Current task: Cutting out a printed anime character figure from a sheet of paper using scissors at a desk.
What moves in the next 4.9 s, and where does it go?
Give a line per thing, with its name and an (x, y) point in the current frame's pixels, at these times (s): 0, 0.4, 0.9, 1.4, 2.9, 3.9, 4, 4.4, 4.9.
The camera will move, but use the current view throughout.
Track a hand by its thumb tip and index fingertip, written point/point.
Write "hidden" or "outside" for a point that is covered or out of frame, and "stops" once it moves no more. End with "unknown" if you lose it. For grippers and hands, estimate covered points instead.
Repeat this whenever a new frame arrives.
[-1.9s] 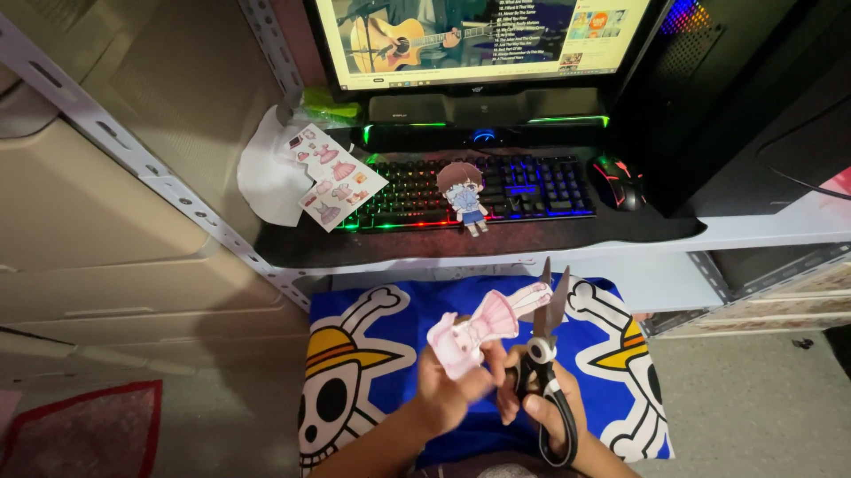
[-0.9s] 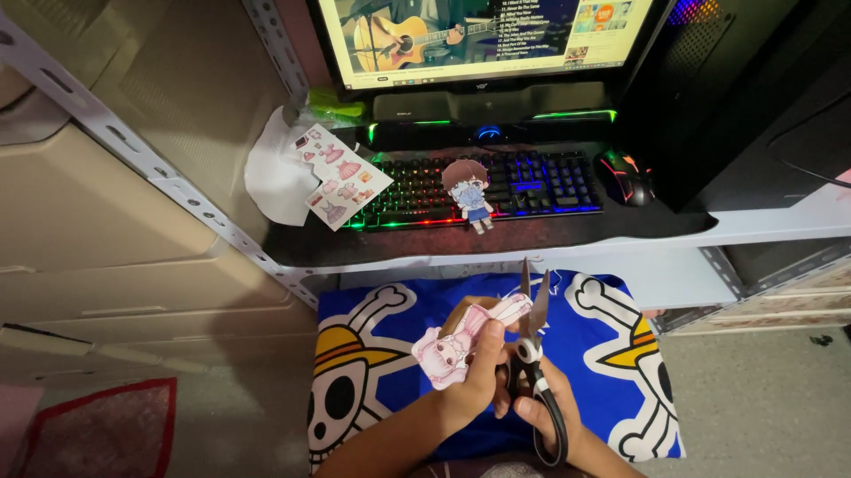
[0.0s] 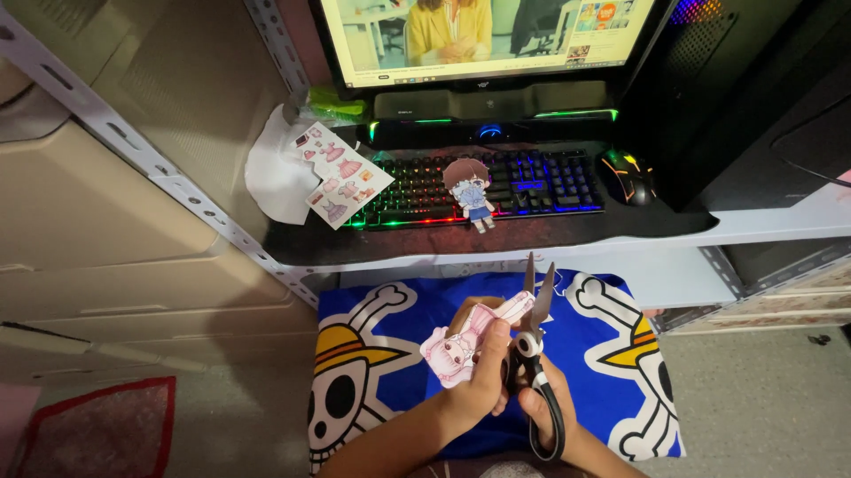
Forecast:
pink-haired girl paper cutout: (476, 331) (476, 328) (473, 323) (464, 311) (461, 282) (471, 264) (475, 263) (479, 264) (470, 288)
black and white scissors: (529, 349) (530, 348) (530, 348) (528, 351) (522, 358) (514, 366) (513, 366) (511, 366) (524, 363)
left hand: (501, 322)/(509, 312) (499, 322)/(508, 310) (500, 317)/(508, 320) (487, 312)/(503, 316) (476, 292)/(480, 288) (479, 280)/(467, 292) (480, 280)/(470, 288) (483, 280)/(471, 292) (485, 299)/(468, 263)
right hand: (524, 396)/(493, 361) (526, 395)/(497, 365) (526, 394)/(497, 358) (524, 395)/(496, 363) (518, 400)/(492, 370) (510, 410)/(487, 383) (511, 410)/(486, 383) (514, 413)/(485, 384) (536, 412)/(491, 378)

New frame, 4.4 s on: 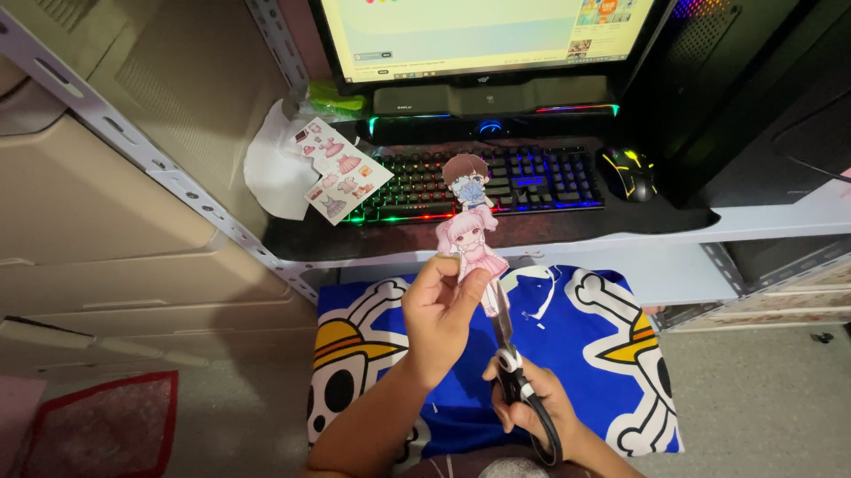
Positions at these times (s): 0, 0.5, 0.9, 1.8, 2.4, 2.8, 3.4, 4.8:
pink-haired girl paper cutout: (477, 259) (469, 283) (470, 298) (467, 316) (467, 326) (470, 333) (485, 344) (503, 354)
black and white scissors: (509, 361) (522, 358) (524, 356) (526, 354) stops
left hand: (481, 275)/(470, 287) (484, 294)/(467, 258) (489, 307)/(467, 278) (496, 312)/(495, 291) (496, 325)/(490, 303) (505, 333)/(496, 306) (529, 355)/(493, 313) (538, 375)/(495, 326)
right hand: (512, 407)/(483, 379) (534, 406)/(490, 373) (536, 409)/(493, 365) (539, 403)/(494, 364) (539, 395)/(493, 353) (545, 395)/(494, 353) (543, 395)/(503, 376) (536, 392)/(517, 391)

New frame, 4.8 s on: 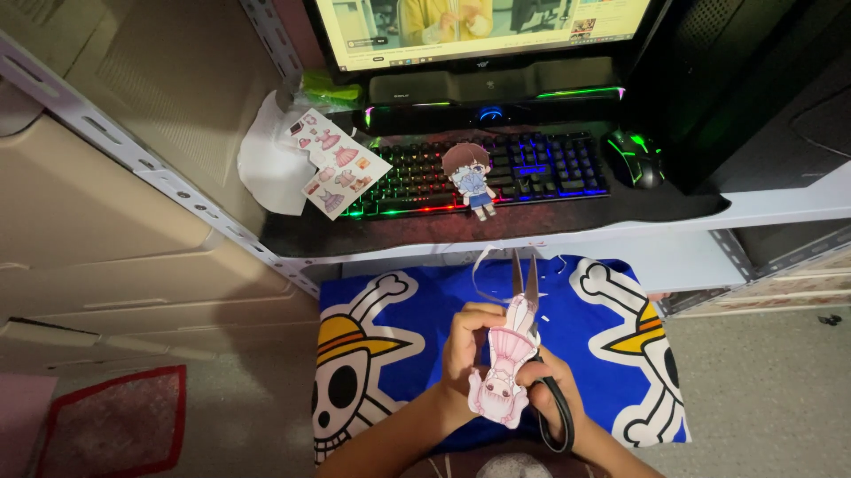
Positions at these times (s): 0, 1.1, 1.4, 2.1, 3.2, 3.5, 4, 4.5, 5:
pink-haired girl paper cutout: (507, 355) (476, 336) (477, 335) (463, 327) (464, 321) (462, 318) (461, 314) (460, 310) (488, 307)
black and white scissors: (532, 347) (529, 342) (529, 343) (524, 347) (524, 347) (524, 347) (524, 347) (524, 346) (575, 300)
left hand: (543, 375)/(498, 325) (510, 334)/(492, 312) (509, 334)/(493, 311) (490, 315)/(484, 306) (498, 308)/(488, 305) (496, 306)/(488, 304) (492, 301)/(486, 299) (494, 300)/(487, 294) (517, 330)/(505, 297)
right hand: (541, 391)/(521, 389) (541, 394)/(496, 365) (545, 394)/(494, 365) (538, 394)/(494, 360) (533, 395)/(502, 330) (534, 397)/(497, 336) (532, 396)/(495, 360) (532, 393)/(497, 361) (526, 351)/(535, 307)

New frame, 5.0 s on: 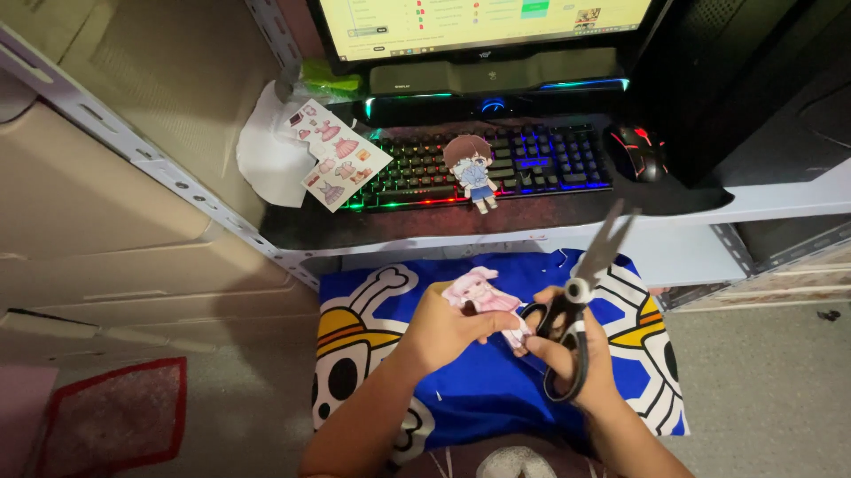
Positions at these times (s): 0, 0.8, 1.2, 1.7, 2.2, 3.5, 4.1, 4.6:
pink-haired girl paper cutout: (489, 300) (498, 265) (508, 253) (506, 254) (510, 263) (502, 262) stops
black and white scissors: (577, 293) (562, 300) (531, 344) (528, 343) stops
left hand: (518, 324)/(507, 290) (505, 308)/(462, 262) (498, 293)/(507, 285) (509, 298)/(511, 287) stops
right hand: (527, 344)/(537, 300) (544, 354)/(526, 303) (536, 400)/(502, 345) (534, 403)/(498, 336) (538, 401)/(499, 330) (559, 398)/(491, 336) (554, 399)/(494, 336) (553, 397)/(496, 346)

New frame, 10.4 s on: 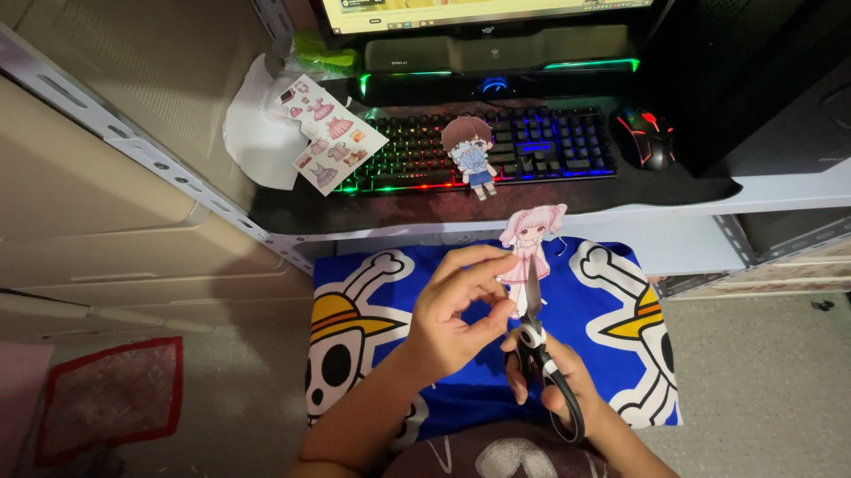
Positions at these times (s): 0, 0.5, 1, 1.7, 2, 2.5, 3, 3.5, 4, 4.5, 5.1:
right hand: (554, 396)/(502, 349) (556, 399)/(503, 346) (554, 396)/(503, 348) (556, 398)/(503, 349) (554, 397)/(503, 350) (557, 398)/(500, 335) (554, 394)/(501, 338) (555, 393)/(502, 331) (551, 406)/(494, 344) (548, 405)/(498, 336) (550, 405)/(495, 333)

